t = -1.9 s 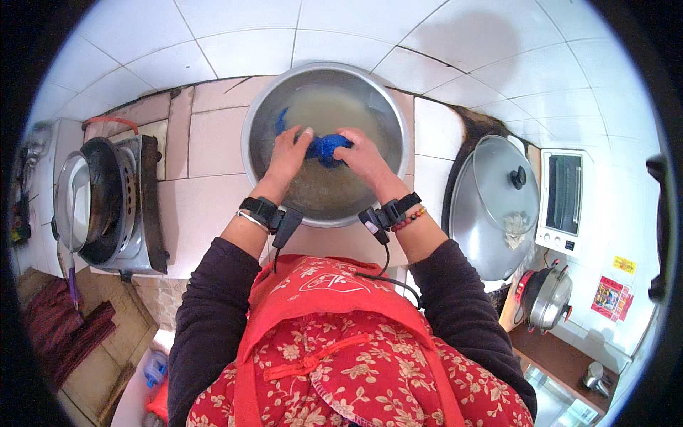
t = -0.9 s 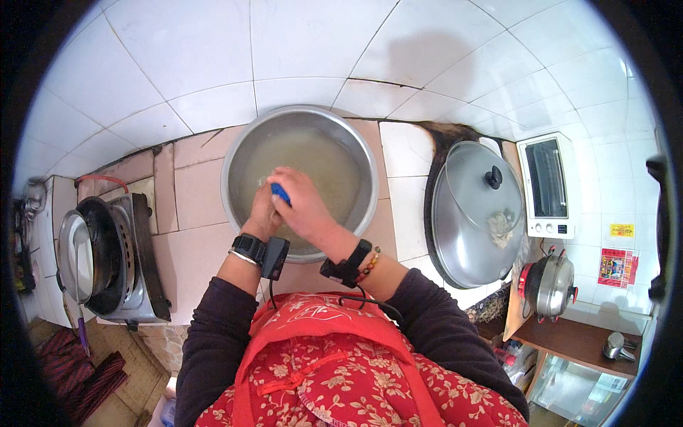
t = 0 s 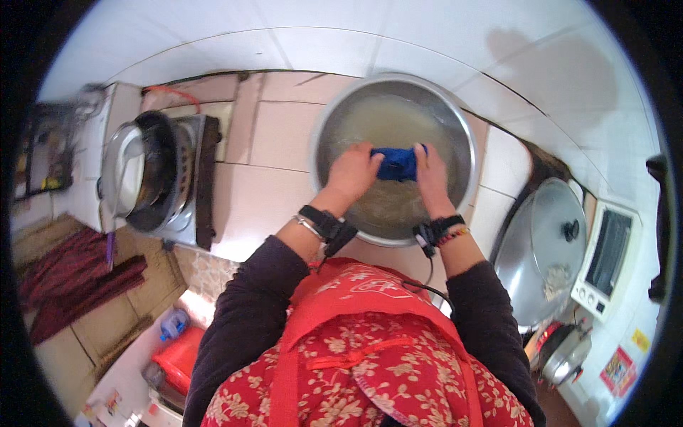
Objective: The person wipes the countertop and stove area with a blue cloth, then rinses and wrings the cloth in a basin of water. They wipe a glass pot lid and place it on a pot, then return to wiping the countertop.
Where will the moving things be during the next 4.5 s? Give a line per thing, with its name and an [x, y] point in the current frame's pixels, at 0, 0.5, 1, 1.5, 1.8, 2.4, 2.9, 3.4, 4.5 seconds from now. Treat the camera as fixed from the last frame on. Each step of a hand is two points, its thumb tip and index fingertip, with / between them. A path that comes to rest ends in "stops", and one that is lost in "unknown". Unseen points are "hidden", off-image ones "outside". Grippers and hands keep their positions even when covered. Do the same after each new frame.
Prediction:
blue cloth: [397, 163] [405, 172] [412, 143] [389, 160] [376, 160] [371, 164] [368, 171] [370, 183] [382, 161]
left hand: [380, 157]/[369, 149] [405, 157]/[403, 138] [377, 122]/[414, 141] [381, 129]/[406, 145] [387, 144]/[387, 145] [387, 155]/[385, 154] [376, 169]/[375, 164] [384, 202]/[382, 193] [391, 174]/[387, 173]
right hand: [416, 148]/[418, 148] [414, 178]/[412, 162] [438, 156]/[428, 134] [400, 187]/[397, 162] [393, 189]/[401, 163] [379, 185]/[383, 165] [398, 197]/[391, 166] [380, 179]/[366, 155] [399, 190]/[391, 143]

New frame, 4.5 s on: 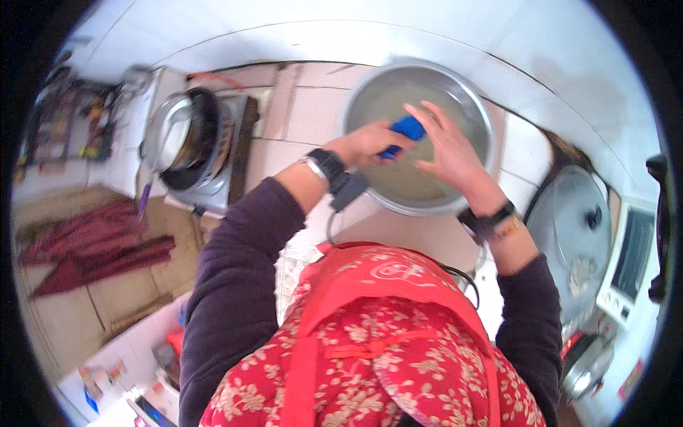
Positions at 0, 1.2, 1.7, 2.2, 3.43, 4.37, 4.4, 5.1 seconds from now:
blue cloth: [403, 133] [428, 161] [406, 151] [418, 161] [330, 109] [298, 140] [295, 142] [266, 145]
large metal basin: [419, 138] [419, 138] [419, 138] [419, 138] [417, 138] [379, 154] [376, 154] [347, 156]
left hand: [411, 145]/[408, 145] [420, 156]/[428, 145] [420, 161]/[413, 164] [407, 162]/[410, 153] [341, 125]/[328, 118] [306, 159]/[304, 155] [302, 160]/[301, 156] [275, 159]/[259, 148]
right hand: [418, 159]/[408, 112] [415, 174]/[416, 163] [421, 162]/[406, 124] [415, 163]/[419, 161] [486, 167]/[498, 156] [451, 196]/[451, 180] [448, 196]/[448, 180] [433, 186]/[438, 173]

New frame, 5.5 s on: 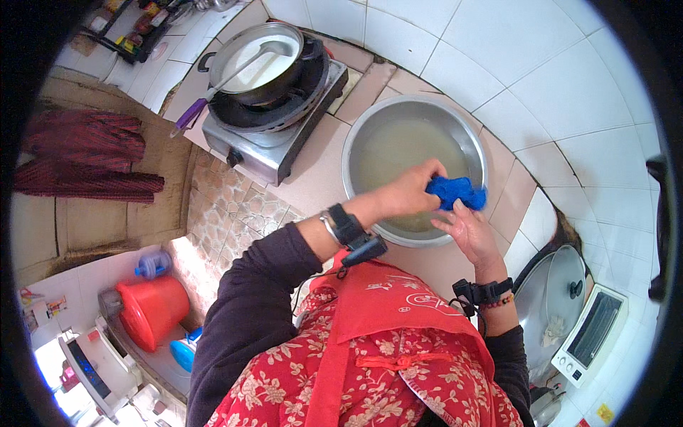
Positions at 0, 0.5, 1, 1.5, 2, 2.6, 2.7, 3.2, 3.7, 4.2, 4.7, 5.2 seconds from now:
blue cloth: [456, 193] [472, 205] [509, 235] [511, 234] [619, 173] [571, 183] [606, 183] [525, 160] [643, 185] [551, 95] [648, 172] [519, 187]
left hand: [432, 195]/[438, 172] [464, 178]/[473, 183] [514, 233]/[515, 225] [485, 232]/[484, 215] [394, 207]/[393, 202] [420, 190]/[417, 190] [434, 186]/[431, 186] [423, 189]/[423, 188] [436, 190]/[437, 189] [434, 190]/[435, 189] [435, 201]/[436, 201] [441, 238]/[438, 225]
right hand: [459, 203]/[449, 193] [490, 214]/[478, 198] [532, 244]/[511, 229] [518, 234]/[512, 223] [604, 177]/[617, 176] [568, 190]/[577, 185] [602, 190]/[612, 186] [527, 166]/[526, 162] [635, 195]/[646, 189] [549, 102]/[546, 91] [635, 170]/[649, 168] [525, 189]/[524, 181]

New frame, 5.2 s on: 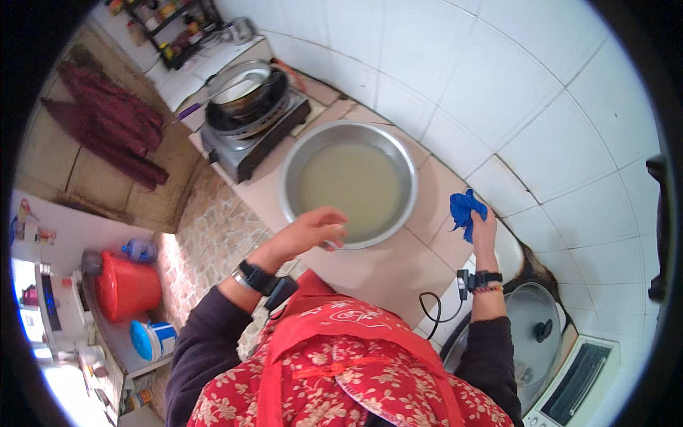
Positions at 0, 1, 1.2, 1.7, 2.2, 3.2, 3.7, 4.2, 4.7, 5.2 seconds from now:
blue cloth: [466, 211] [347, 323] [336, 341] outside outside outside outside outside outside outside
left hand: [342, 228]/[347, 222] [348, 268]/[368, 274] [350, 291]/[367, 326] outside outside outside outside outside outside outside
right hand: [474, 213]/[473, 205] [375, 321]/[361, 303] [354, 356]/[344, 339] outside outside outside outside outside unknown

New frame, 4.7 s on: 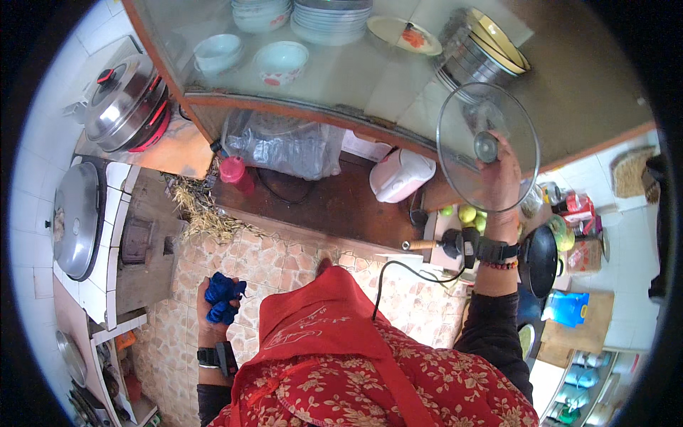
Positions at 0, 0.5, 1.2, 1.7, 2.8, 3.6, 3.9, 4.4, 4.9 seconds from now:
blue cloth: [224, 297] [182, 399] outside [156, 425] [85, 349] [79, 307] [67, 305] [84, 302] [75, 300]
small glass pot lid with black knob: [488, 146] [174, 298] [119, 397] [102, 357] [82, 313] stops
left hand: [203, 277]/[222, 276] [167, 399]/[172, 385] outside/[156, 425] outside/[146, 419] [80, 352]/[81, 340] [88, 327]/[77, 326] [93, 321]/[80, 319] stops
right hand: [494, 148]/[488, 131] [194, 289]/[186, 269] [118, 385]/[110, 385] [103, 352]/[97, 349] [83, 312]/[80, 309] [72, 293]/[75, 302] [67, 309]/[64, 299] [87, 306]/[82, 298] [78, 305]/[73, 297]

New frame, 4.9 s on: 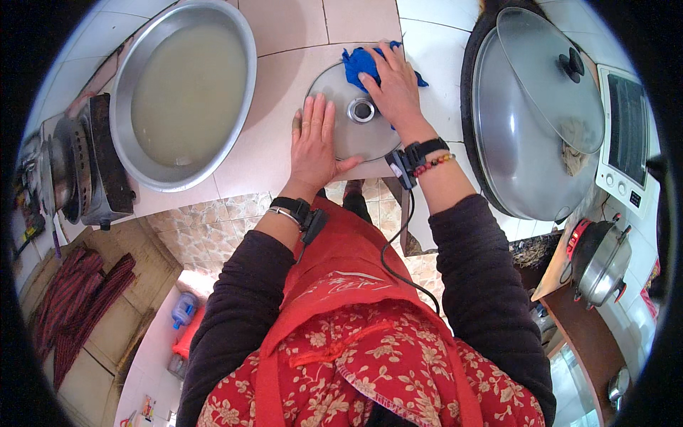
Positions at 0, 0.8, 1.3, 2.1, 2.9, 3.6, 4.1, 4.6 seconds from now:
blue cloth: [369, 66] [388, 102] [392, 114] [368, 112] [353, 115] [390, 175] [303, 158] [368, 82]
left hand: [362, 161]/[329, 102] [361, 159]/[330, 101] [363, 156]/[330, 100] [350, 163]/[332, 107] [354, 161]/[329, 108] [350, 152]/[327, 103] [303, 147]/[308, 135] [353, 87]/[378, 74]
right hand: [363, 80]/[371, 52] [383, 121]/[394, 91] [386, 130]/[399, 101] [377, 122]/[385, 96] [366, 123]/[357, 104] [398, 172]/[395, 156] [371, 161]/[379, 137] [371, 143]/[390, 106]

